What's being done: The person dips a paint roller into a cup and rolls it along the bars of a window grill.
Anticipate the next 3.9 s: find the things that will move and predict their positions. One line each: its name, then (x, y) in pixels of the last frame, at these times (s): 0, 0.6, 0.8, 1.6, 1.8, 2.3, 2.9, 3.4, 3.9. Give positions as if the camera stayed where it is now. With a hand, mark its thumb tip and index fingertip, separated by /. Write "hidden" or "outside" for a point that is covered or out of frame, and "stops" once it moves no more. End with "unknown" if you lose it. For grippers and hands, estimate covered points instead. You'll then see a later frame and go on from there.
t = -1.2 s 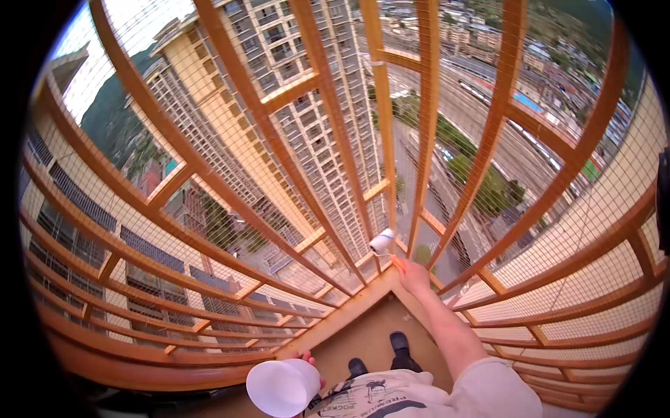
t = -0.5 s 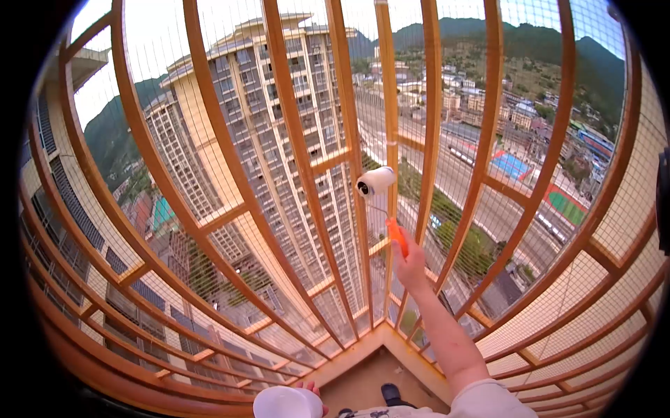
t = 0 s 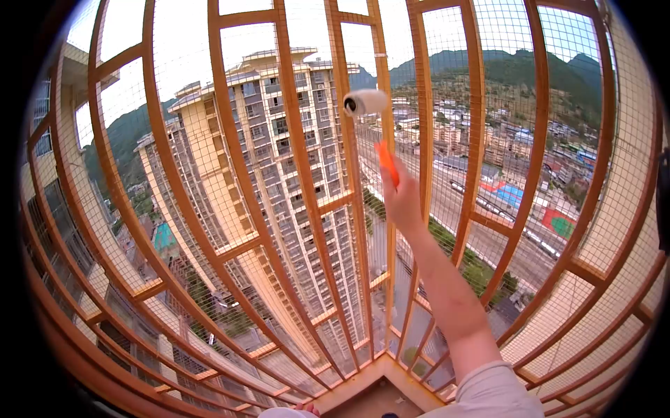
paint roller with orange handle: (375, 125) (370, 197) (303, 176) (61, 296) (57, 308) (103, 294) (380, 312) (391, 414) outside
white plastic cup: (286, 414) outside outside outside outside outside outside outside outside
left hand: (285, 394)/(308, 386) outside/(290, 408) outside/(280, 416) outside outside outside outside/(287, 416) outside outside
right hand: (385, 169)/(388, 157) (391, 233)/(394, 215) (353, 196)/(340, 174) (91, 300)/(78, 286) (86, 311)/(71, 299) (137, 305)/(116, 291) (398, 349)/(404, 335) outside outside

